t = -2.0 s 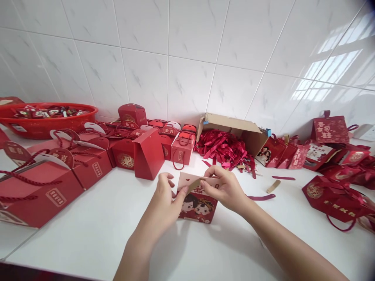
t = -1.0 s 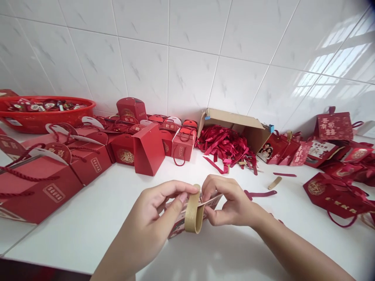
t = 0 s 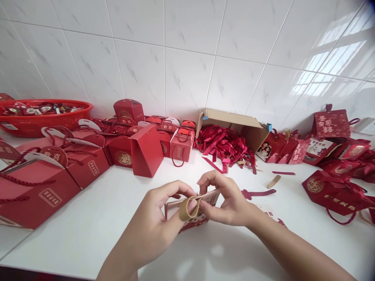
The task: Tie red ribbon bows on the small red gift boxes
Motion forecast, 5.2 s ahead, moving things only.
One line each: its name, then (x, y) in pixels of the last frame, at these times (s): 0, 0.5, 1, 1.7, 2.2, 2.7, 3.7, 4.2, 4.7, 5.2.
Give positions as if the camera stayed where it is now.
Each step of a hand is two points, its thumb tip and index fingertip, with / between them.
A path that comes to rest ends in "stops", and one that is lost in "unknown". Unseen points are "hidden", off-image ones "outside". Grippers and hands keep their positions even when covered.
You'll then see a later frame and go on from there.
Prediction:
red gift box with cartoon faces and beige flap: (193, 219) (192, 217) (193, 217) (189, 211) (284, 160) stops
tan handle strap: (187, 208) (186, 207) (183, 202) (183, 186) (289, 138) stops
left hand: (201, 200)/(199, 205) (195, 201)/(197, 205) (192, 198)/(197, 204) (188, 186)/(191, 178) (180, 176)/(175, 173) (180, 177)/(172, 185) (181, 176)/(175, 186) (182, 178)/(175, 187) (183, 176)/(177, 188) (183, 180)/(177, 190)
right hand: (200, 205)/(201, 191) (198, 205)/(203, 199) (198, 204)/(205, 200) (198, 192)/(201, 188) (300, 139)/(304, 135) (249, 158)/(250, 154) (241, 163)/(245, 154) (244, 160)/(246, 157) (244, 160)/(246, 157) (245, 163)/(248, 159)

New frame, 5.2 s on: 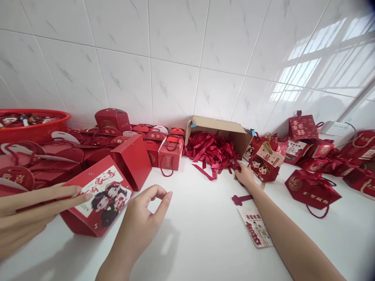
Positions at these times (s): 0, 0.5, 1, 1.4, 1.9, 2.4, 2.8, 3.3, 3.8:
dark red strap with flower-shaped end: hidden (237, 170) (237, 175) (237, 174) (212, 165) (184, 190) (181, 196) (177, 198) (168, 206)
left hand: (172, 193)/(165, 205) (163, 190)/(158, 202) (166, 191)/(161, 203) (166, 191)/(161, 204) (189, 202)/(190, 203) (193, 196)/(204, 200) (193, 201)/(202, 219) (196, 202)/(203, 216) (200, 204)/(202, 218)
right hand: (234, 168)/(236, 164) (236, 168)/(239, 165) (235, 168)/(238, 165) (236, 163)/(239, 162) (224, 156)/(220, 150) (206, 198)/(196, 197) (204, 200)/(199, 200) (202, 205)/(201, 204) (203, 199)/(204, 198)

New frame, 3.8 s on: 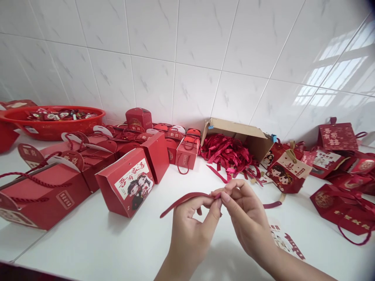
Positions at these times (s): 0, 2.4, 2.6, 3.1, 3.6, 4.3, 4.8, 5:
dark red strap with flower-shaped end: (190, 197) (222, 230) (238, 234) (241, 215) (244, 209) (238, 207) hidden hidden
red gift box with wedding couple picture: (127, 183) (127, 183) (127, 183) (202, 209) (234, 211) (234, 216) (241, 214) (242, 214)
right hand: (225, 195)/(226, 194) (237, 227)/(220, 238) (246, 228)/(235, 237) (246, 217)/(246, 215) (243, 211)/(244, 207) (239, 207)/(238, 205) (244, 203)/(251, 195) (248, 205)/(258, 202)

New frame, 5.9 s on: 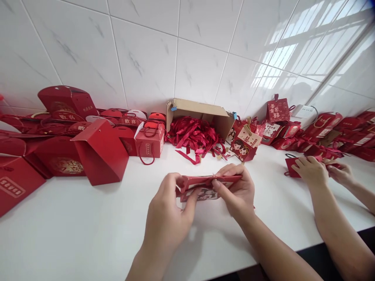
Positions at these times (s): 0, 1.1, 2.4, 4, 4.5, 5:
dark red strap with flower-shaped end: (190, 186) (181, 209) (194, 218) (187, 199) hidden hidden
red gift box with wedding couple picture: (205, 188) (203, 197) (200, 202) (199, 194) (232, 147) (271, 159)
left hand: (194, 189)/(186, 185) (175, 206)/(191, 191) (192, 213)/(203, 207) (183, 197)/(194, 199) (172, 181)/(156, 157) (167, 181)/(157, 161)
right hand: (214, 182)/(226, 179) (201, 216)/(213, 211) (207, 212)/(220, 205) (196, 204)/(203, 181) (235, 152)/(239, 154) (250, 151)/(251, 149)

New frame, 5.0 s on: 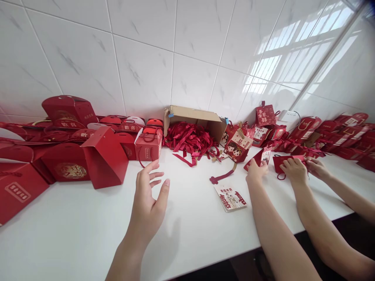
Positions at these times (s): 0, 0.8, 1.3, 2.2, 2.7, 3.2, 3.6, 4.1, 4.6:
plain red gift box: (105, 158) (113, 157) (177, 190) (198, 203) stops
white illustrated card: (230, 197) (226, 200) (225, 160) (186, 180) (188, 182) (189, 181) (191, 180) (206, 177) (206, 177)
left hand: (169, 180)/(159, 163) (117, 151)/(83, 130) (176, 172)/(172, 175) (185, 187)/(184, 184) (190, 186)/(190, 185) (190, 184)/(189, 186) (190, 184)/(190, 184) (197, 183)/(195, 188) (197, 183)/(195, 190)
right hand: (241, 153)/(242, 151) (220, 193)/(220, 182) (235, 162)/(234, 157) (206, 184)/(208, 176) (203, 187)/(205, 181) (202, 187)/(205, 181) (201, 187)/(205, 181) (202, 184)/(205, 180) (228, 146)/(225, 147)

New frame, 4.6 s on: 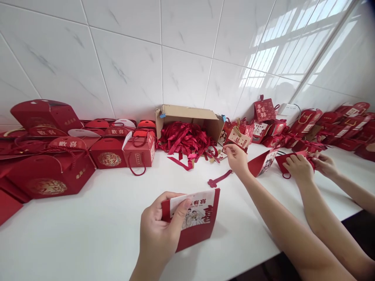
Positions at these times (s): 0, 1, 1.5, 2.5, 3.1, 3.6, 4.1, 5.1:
plain red gift box: (192, 220) (194, 218) (192, 235) (190, 237) (188, 237) (187, 238) (188, 242) (189, 242)
white illustrated card: (193, 210) (194, 211) (193, 229) (190, 229) (189, 229) (188, 229) (189, 236) (190, 236)
tan handle strap: hidden hidden (177, 180) (167, 199) (168, 199) (170, 198) (173, 207) (173, 207)
left hand: (190, 198)/(188, 206) (189, 200)/(187, 207) (186, 215)/(188, 218) (183, 218)/(184, 219) (181, 217)/(183, 217) (180, 216)/(182, 217) (180, 225)/(182, 224) (182, 227)/(185, 225)
right hand: (226, 147)/(223, 148) (220, 138)/(221, 136) (183, 167)/(175, 167) (178, 192)/(171, 196) (175, 202)/(163, 189) (175, 193)/(170, 189) (179, 209)/(174, 211) (182, 210)/(176, 209)

